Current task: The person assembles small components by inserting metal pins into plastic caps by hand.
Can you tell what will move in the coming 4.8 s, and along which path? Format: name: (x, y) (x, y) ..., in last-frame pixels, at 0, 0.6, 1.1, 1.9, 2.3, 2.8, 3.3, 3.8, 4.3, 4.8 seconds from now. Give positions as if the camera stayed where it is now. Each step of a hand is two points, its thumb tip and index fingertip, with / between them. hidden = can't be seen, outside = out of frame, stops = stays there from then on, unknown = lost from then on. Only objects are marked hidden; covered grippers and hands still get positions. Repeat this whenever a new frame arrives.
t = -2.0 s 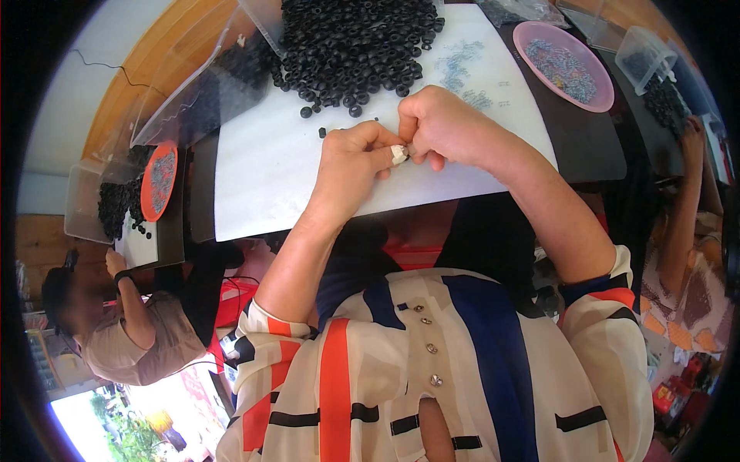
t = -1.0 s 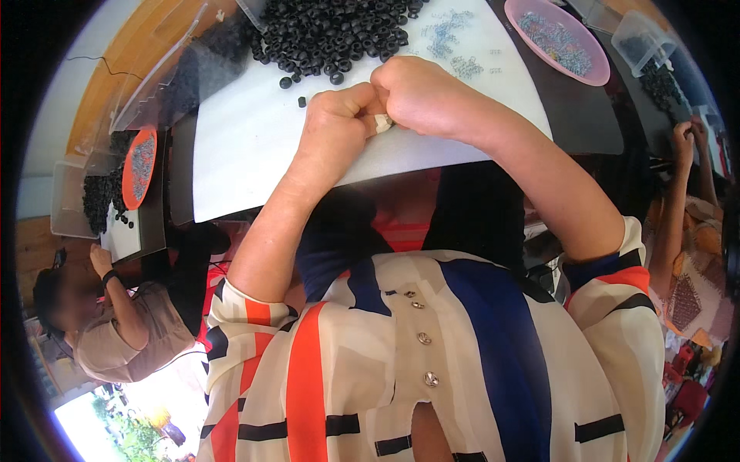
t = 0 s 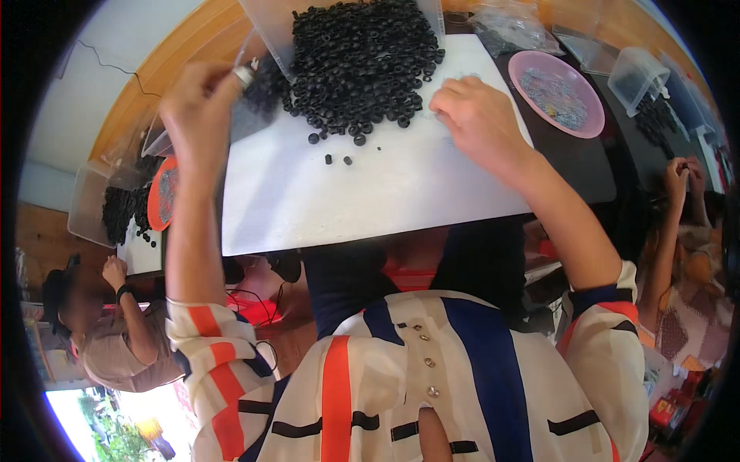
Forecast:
round black plastic cap: (313, 139) (313, 139) (310, 135) (377, 167) (384, 165) (387, 167) (403, 195) (332, 185) (343, 179) (353, 179)
small black plastic plunger: (347, 159) (347, 159) (347, 159) (347, 159) (347, 159) (347, 159) (347, 159) (348, 160) (388, 193) hidden
left hand: (238, 74)/(232, 69) (296, 158)/(300, 148) (308, 140)/(304, 134) (363, 170)/(379, 171) (367, 169)/(396, 175) (369, 174)/(397, 174) (387, 194)/(404, 189) (330, 188)/(343, 180) (336, 182)/(348, 173) (349, 183)/(357, 174)
right hand: (447, 114)/(442, 113) (438, 111)/(429, 109) (445, 106)/(433, 104) (391, 162)/(391, 152) (397, 170)/(404, 164) (402, 178)/(403, 166) (416, 203)/(407, 189) (361, 162)/(360, 156) (404, 182)/(401, 187) (394, 188)/(394, 184)

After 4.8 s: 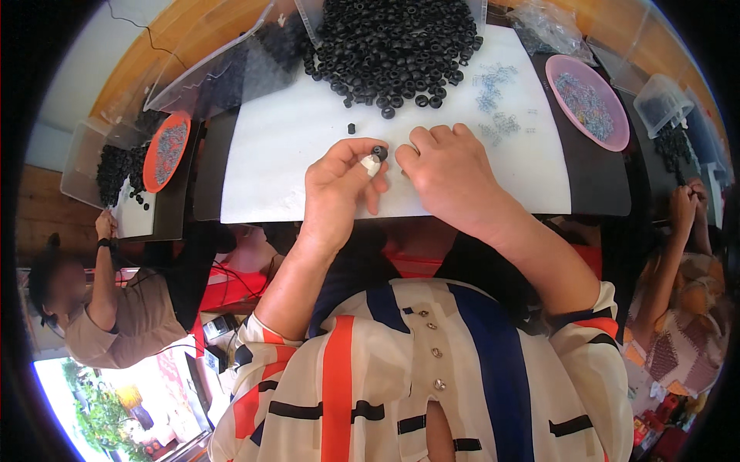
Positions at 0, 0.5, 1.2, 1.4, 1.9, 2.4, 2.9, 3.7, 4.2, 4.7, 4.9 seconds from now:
round black plastic cap: (379, 152) (384, 156) (389, 157) (389, 152) (404, 145) (422, 147) (422, 149) (425, 156) stops
left hand: (372, 157)/(381, 149) (377, 161)/(385, 152) (384, 161)/(389, 154) (385, 157)/(389, 150) (401, 152)/(405, 144) (419, 149)/(423, 147) (418, 150)/(422, 146) (421, 154)/(422, 151) (419, 158)/(423, 155) stops
right hand: (419, 169)/(419, 165) (414, 163)/(413, 158) (425, 160)/(425, 151) (425, 158)/(426, 151) (431, 145)/(434, 138) (428, 136)/(430, 135) (435, 132)/(437, 133) (441, 151)/(440, 144) (434, 154)/(444, 148) (433, 160)/(442, 151) (425, 155)/(440, 150)

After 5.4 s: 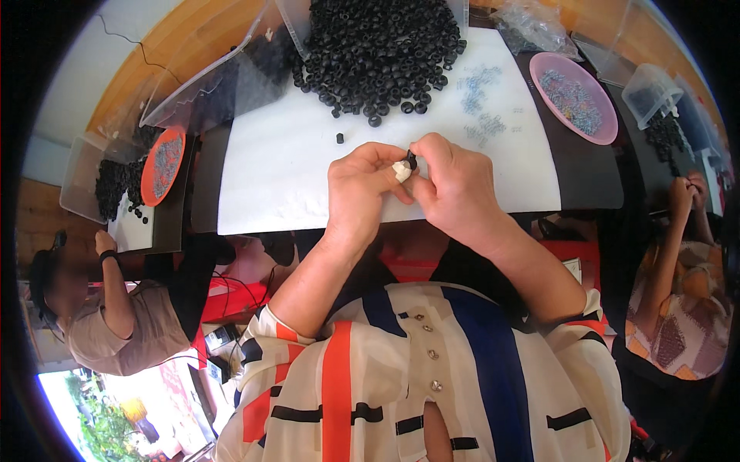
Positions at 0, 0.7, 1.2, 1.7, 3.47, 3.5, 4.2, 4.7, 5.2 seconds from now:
round black plastic cap: (410, 162) (408, 161) (409, 158) (422, 164) (422, 176) (423, 174) (421, 178) (413, 188) (415, 188)
left hand: (404, 164)/(407, 157) (403, 165)/(406, 156) (402, 159)/(404, 152) (420, 164)/(426, 171) (415, 175)/(425, 178) (416, 177)/(426, 177) (414, 173)/(427, 178) (405, 193)/(409, 186) (407, 197)/(410, 184)
right hand: (412, 173)/(425, 165) (413, 159)/(427, 153) (405, 173)/(424, 162) (415, 172)/(434, 160) (411, 182)/(434, 174) (413, 179)/(435, 171) (402, 191)/(431, 173) (421, 180)/(423, 173) (424, 177)/(434, 169)

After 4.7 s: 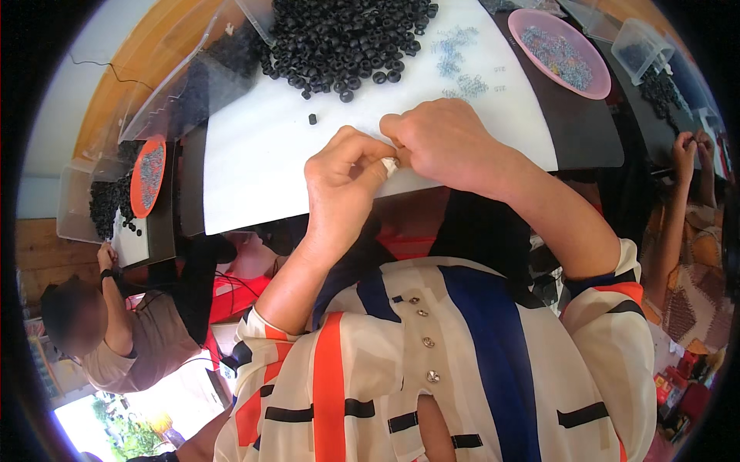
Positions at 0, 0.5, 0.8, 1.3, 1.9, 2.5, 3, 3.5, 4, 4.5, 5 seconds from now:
round black plastic cap: (395, 161) (397, 160) (398, 160) (400, 160) (422, 155) (421, 149) (407, 165) (401, 199) (400, 187) (375, 144) (364, 142)
small black plastic plunger: hidden hidden hidden hidden hidden hidden hidden (404, 152) (404, 152) (411, 150) (399, 135)
left hand: (387, 166)/(390, 159) (389, 170)/(390, 156) (389, 170)/(395, 156) (387, 167)/(400, 151) (399, 173)/(410, 156) (395, 173)/(399, 154) (400, 173)/(404, 160) (388, 210)/(396, 194) (386, 204)/(396, 185) (364, 157)/(363, 148) (349, 155)/(358, 141)
right hand: (403, 151)/(404, 143) (406, 147)/(416, 138) (409, 148)/(415, 139) (416, 155)/(419, 142) (435, 158)/(432, 149) (433, 160)/(434, 145) (416, 176)/(419, 158) (411, 205)/(411, 192) (413, 194)/(415, 185) (426, 154)/(426, 145) (429, 159)/(425, 152)

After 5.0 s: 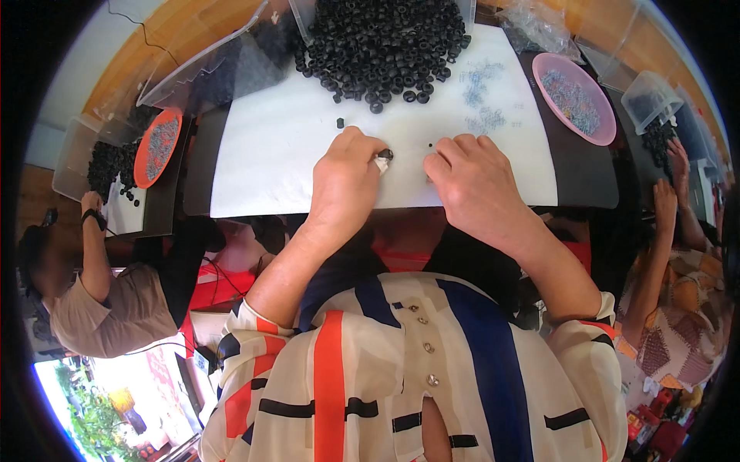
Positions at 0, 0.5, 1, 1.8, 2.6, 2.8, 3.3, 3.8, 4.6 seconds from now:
round black plastic cap: (385, 155) (407, 150) (408, 153) (411, 159) (405, 158) (406, 156) (418, 165) (420, 175) hidden
small black plastic plunger: (421, 154) (414, 137) (412, 141) (414, 150) (410, 155) (411, 154) hidden hidden hidden
left hand: (369, 165)/(380, 152) (399, 154)/(407, 149) (402, 159)/(408, 151) (407, 157)/(411, 154) (401, 163)/(404, 154) (399, 158)/(405, 146) (413, 165)/(424, 168) (412, 174)/(422, 176) (230, 42)/(230, 25)
right hand: (443, 181)/(441, 173) (419, 139)/(422, 136) (417, 142)/(419, 140) (424, 156)/(428, 150) (421, 165)/(417, 152) (409, 170)/(421, 160) (407, 170)/(431, 163) (411, 176)/(431, 169) (525, 109)/(521, 104)

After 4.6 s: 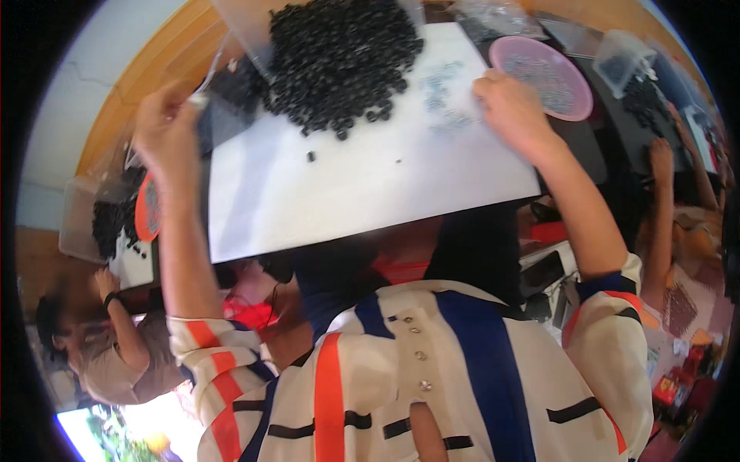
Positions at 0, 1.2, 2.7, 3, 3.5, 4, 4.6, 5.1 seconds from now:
small black plastic plunger: (311, 156) (311, 156) (311, 156) (311, 156) (313, 152) (328, 155) (351, 159) (361, 166)
round black plastic cap: (342, 135) (363, 153) (366, 201) (341, 195) (343, 198) (334, 181) (354, 169) (366, 173)
left hand: (191, 102)/(186, 86) (349, 160)/(361, 153) (358, 201)/(365, 191) (336, 199)/(342, 191) (340, 203)/(347, 193) (327, 186)/(337, 175) (352, 175)/(356, 168) (364, 170)/(367, 164)
right hand: (490, 99)/(485, 95) (434, 128)/(432, 123) (381, 202)/(371, 189) (327, 152)/(326, 146) (324, 149)/(323, 145) (363, 167)/(362, 162) (357, 154)/(363, 153) (364, 157)/(371, 156)

